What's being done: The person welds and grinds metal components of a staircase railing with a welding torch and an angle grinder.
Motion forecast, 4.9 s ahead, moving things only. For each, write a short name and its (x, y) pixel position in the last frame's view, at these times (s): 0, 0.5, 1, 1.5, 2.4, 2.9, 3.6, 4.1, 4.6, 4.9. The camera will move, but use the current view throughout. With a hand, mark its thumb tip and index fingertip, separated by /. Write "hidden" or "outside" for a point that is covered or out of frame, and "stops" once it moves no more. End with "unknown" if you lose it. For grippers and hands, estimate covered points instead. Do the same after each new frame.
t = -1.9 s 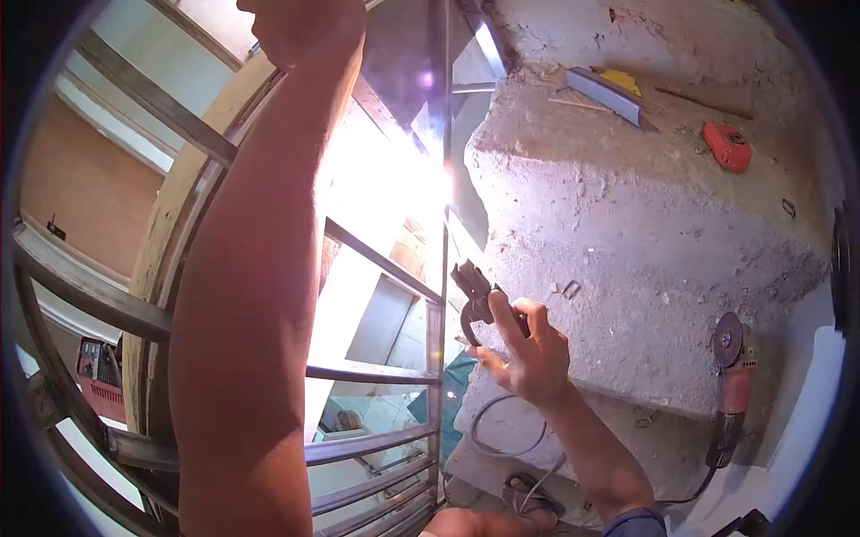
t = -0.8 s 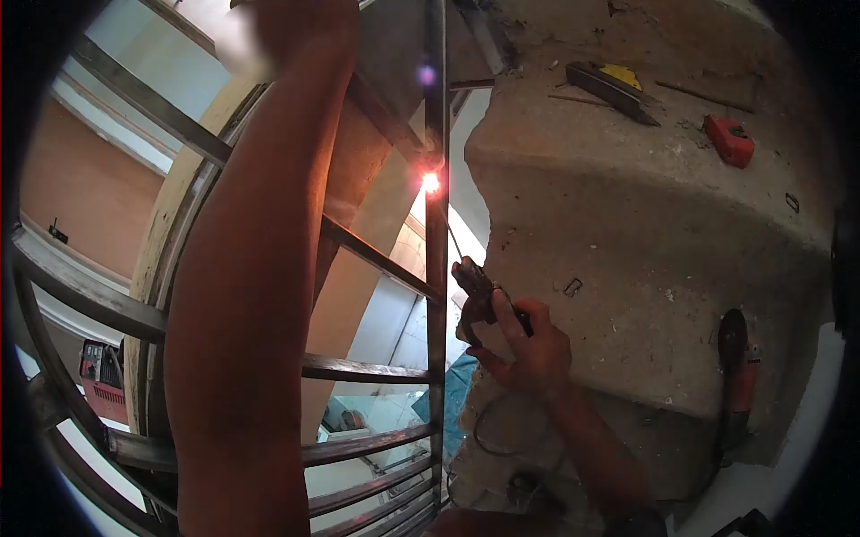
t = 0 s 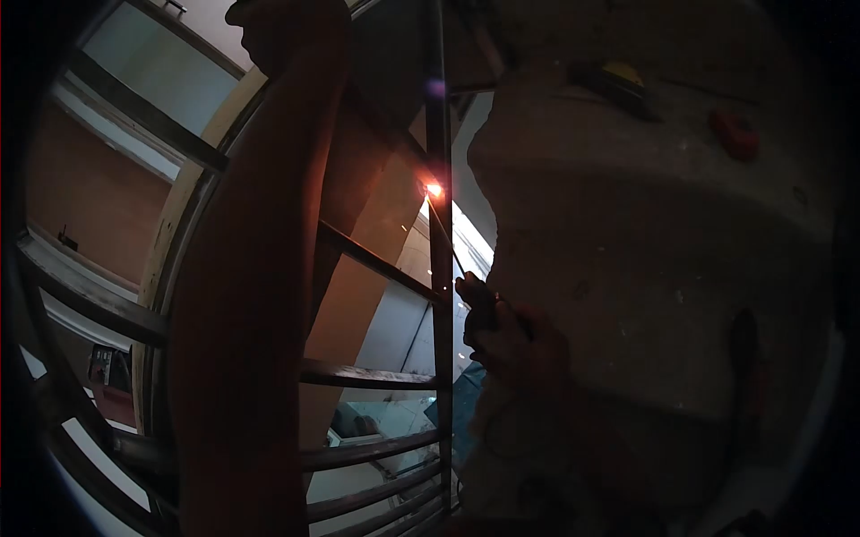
black welding electrode holder: (486, 309) (495, 301) (490, 303) (493, 300) (488, 303) (492, 296) (488, 297) (488, 296) (492, 303) (518, 335)
left hand: outside/(244, 10) outside/(248, 2) outside/(236, 10) outside/(250, 19) outside/(241, 8) outside/(251, 20) outside/(247, 28) outside/(241, 21) outside/(237, 2) outside
right hand: (484, 349)/(494, 306) (487, 346)/(505, 293) (488, 347)/(506, 308) (484, 349)/(504, 296) (474, 360)/(503, 295) (479, 346)/(504, 289) (476, 355)/(502, 294) (474, 347)/(505, 290) (470, 367)/(509, 303) (484, 385)/(533, 326)

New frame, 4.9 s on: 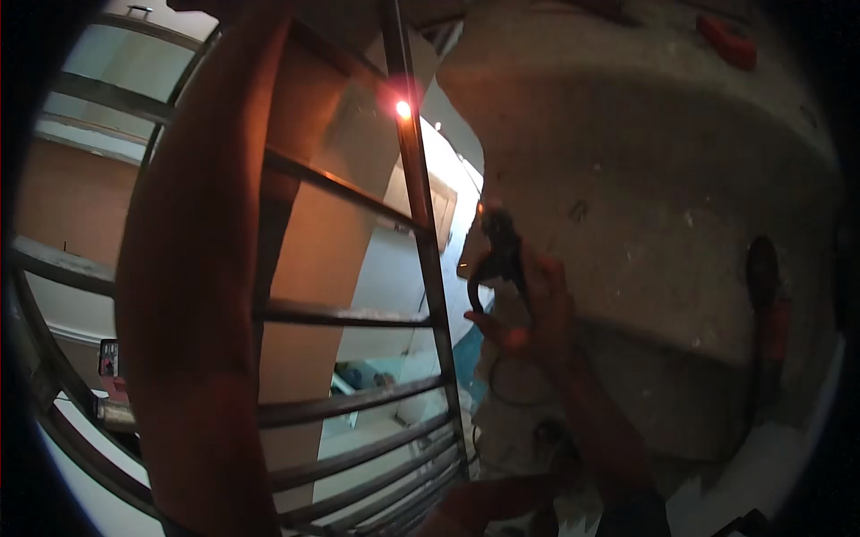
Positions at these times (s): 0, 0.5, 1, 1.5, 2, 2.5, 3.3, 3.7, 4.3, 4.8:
black welding electrode holder: (505, 255) (508, 241) (476, 215) (472, 204) (471, 215) (472, 206) (473, 211) (472, 207) stops
right hand: (472, 316)/(520, 242) (469, 304)/(523, 222) (453, 286)/(490, 200) (457, 283)/(488, 194) (453, 287)/(489, 202) (453, 280)/(488, 199) (456, 283)/(489, 203) (454, 275)/(488, 197) stops

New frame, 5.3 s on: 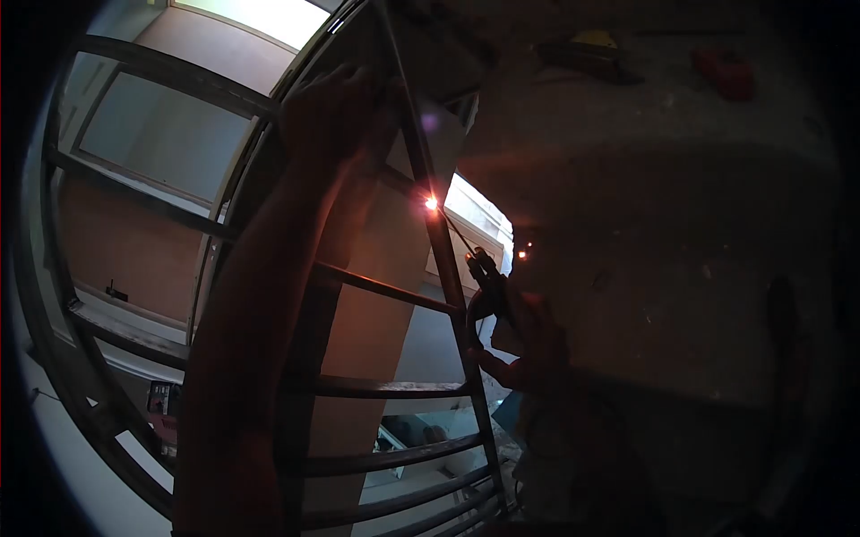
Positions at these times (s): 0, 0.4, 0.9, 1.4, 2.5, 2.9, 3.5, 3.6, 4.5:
black welding electrode holder: (493, 290) (492, 290) (497, 303) (566, 344) (605, 298) stops
short mitred square steel tube: (585, 60) (585, 60) (585, 60) (585, 60) (585, 60) (585, 60) (570, 60) (565, 54) (411, 49)
yellow welding magnet: (595, 39) (595, 39) (595, 39) (595, 39) (595, 39) (595, 39) (578, 34) (575, 34) (419, 3)
left hand: (397, 86)/(359, 96) (396, 81)/(362, 93) (396, 84)/(364, 95) (382, 92)/(359, 95) (392, 71)/(359, 92) (551, 377)/(542, 388) (608, 73)/(596, 94) (606, 64)/(591, 84) outside/(388, 24)
right hand: (475, 353)/(510, 280) (474, 352)/(507, 278) (479, 359)/(506, 289) (510, 403)/(576, 337) (614, 307)/(630, 277) (735, 312)/(737, 278) (587, 70)/(595, 53) (578, 50)/(588, 39) outside

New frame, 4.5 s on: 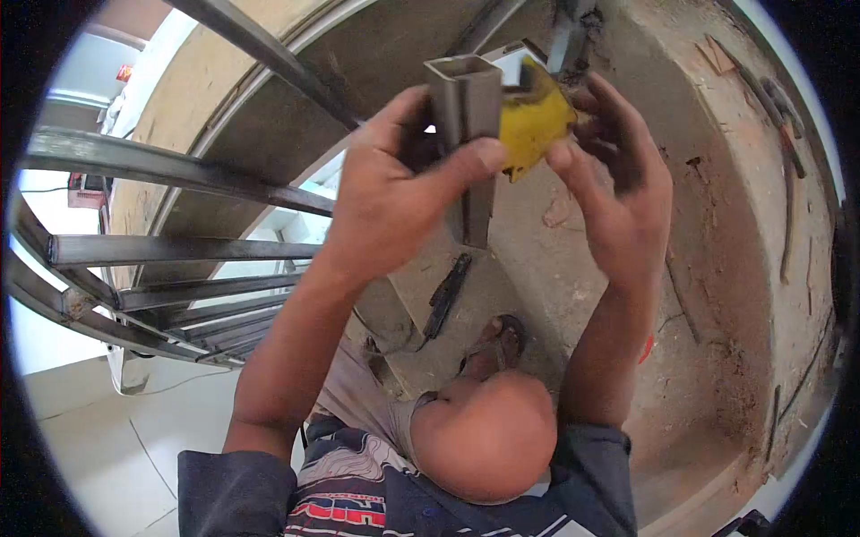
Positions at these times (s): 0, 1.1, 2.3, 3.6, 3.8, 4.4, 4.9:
short mitred square steel tube: (468, 141) (547, 201) (494, 154) (518, 181) (522, 177) (379, 108) (377, 109)
yellow welding magnet: (533, 118) (614, 212) (604, 141) (592, 147) (589, 161) (410, 76) (401, 76)
left hand: (503, 158)/(479, 106) (556, 228)/(592, 221) (519, 138)/(496, 103) (528, 129)/(535, 123) (539, 154)/(517, 131) (365, 84)/(350, 37) (350, 84)/(341, 43)
right hand: (553, 144)/(585, 91) (637, 187)/(629, 164) (624, 208)/(605, 162) (647, 177)/(656, 159) (649, 166)/(663, 144) (449, 58)/(435, 39) (440, 57)/(424, 40)

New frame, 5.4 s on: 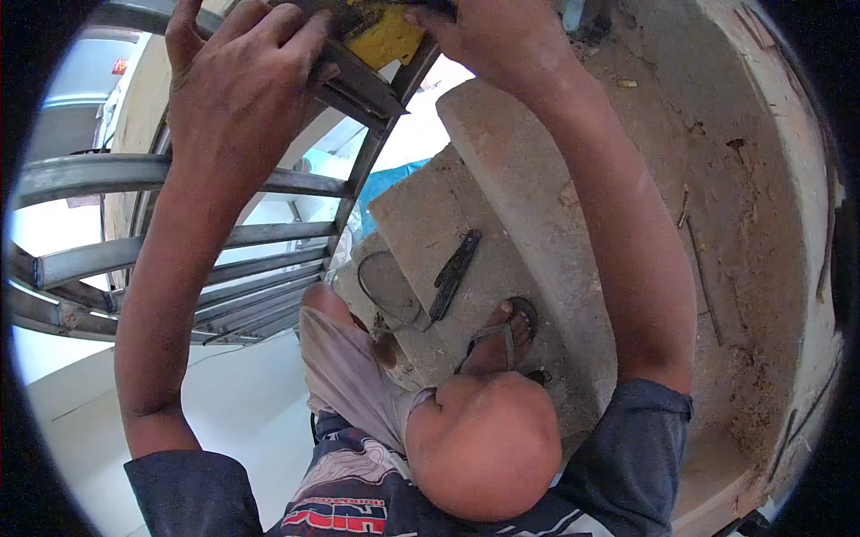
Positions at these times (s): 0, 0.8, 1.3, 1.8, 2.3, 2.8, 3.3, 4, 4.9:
short mitred square steel tube: (355, 85) (353, 88) (364, 93) (377, 85) (400, 87) hidden hidden hidden hidden
yellow welding magnet: (383, 35) (391, 41) (394, 41) (397, 36) (415, 24) (425, 25) hidden hidden hidden
long square steel tube: hidden hidden hidden hidden hidden hidden (42, 350) (157, 284) (117, 283)
long square steel tube: hidden hidden hidden hidden hidden hidden (40, 343) (40, 343) (69, 315)
left hand: (315, 62)/(322, 12) (318, 73)/(335, 14) (342, 42)/(340, 7) (349, 19)/(347, 11) (402, 47)/outside (409, 58)/(384, 22) unknown
right hand: (432, 6)/outside (437, 18)/(437, 3) (407, 14)/(410, 5) (431, 14)/(422, 7) unknown

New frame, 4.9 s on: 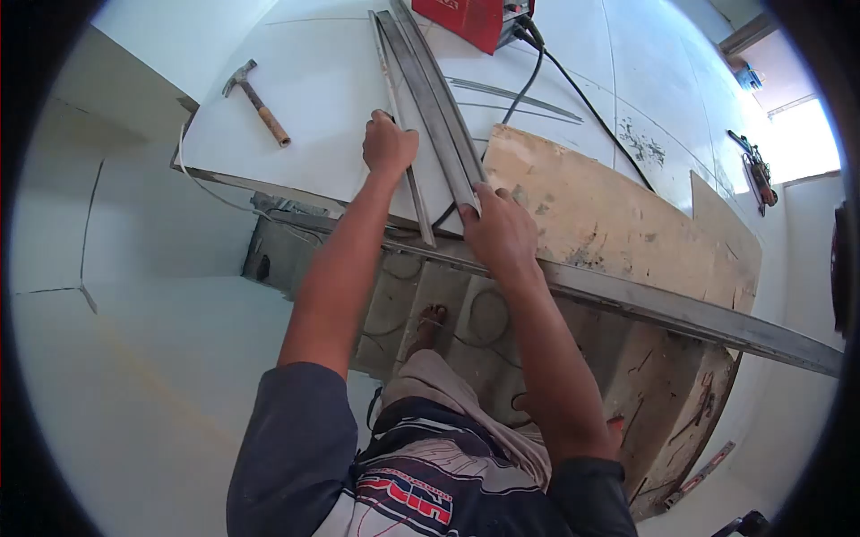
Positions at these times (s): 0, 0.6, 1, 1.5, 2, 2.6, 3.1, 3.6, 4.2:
long square steel tube: (400, 121) (386, 111) (368, 99) (372, 98) (385, 192) (372, 105) (369, 100) (374, 114) (383, 187)
long square steel tube: (429, 107) (402, 102) (380, 91) (378, 93) (391, 196) (376, 102) (380, 94) (386, 114) (397, 184)
long square steel tube: (443, 91) (443, 91) (443, 91) (443, 91) (443, 91) (443, 91) (440, 82) (413, 116) (420, 170)
left hand: (407, 133)/(384, 120) (403, 133)/(384, 121) (379, 119)/(362, 108) (382, 117)/(370, 107) (379, 117)/(363, 116) (381, 117)/(367, 112) (385, 118)/(370, 109) (388, 119)/(367, 113) (385, 118)/(367, 116)
right hand: (465, 209)/(477, 192) (431, 198)/(444, 182) (405, 191)/(413, 173) (400, 190)/(404, 161) (388, 238)/(392, 178) (392, 230)/(394, 177) (453, 152)/(472, 134) (417, 175)/(430, 163) (415, 223)/(406, 176)

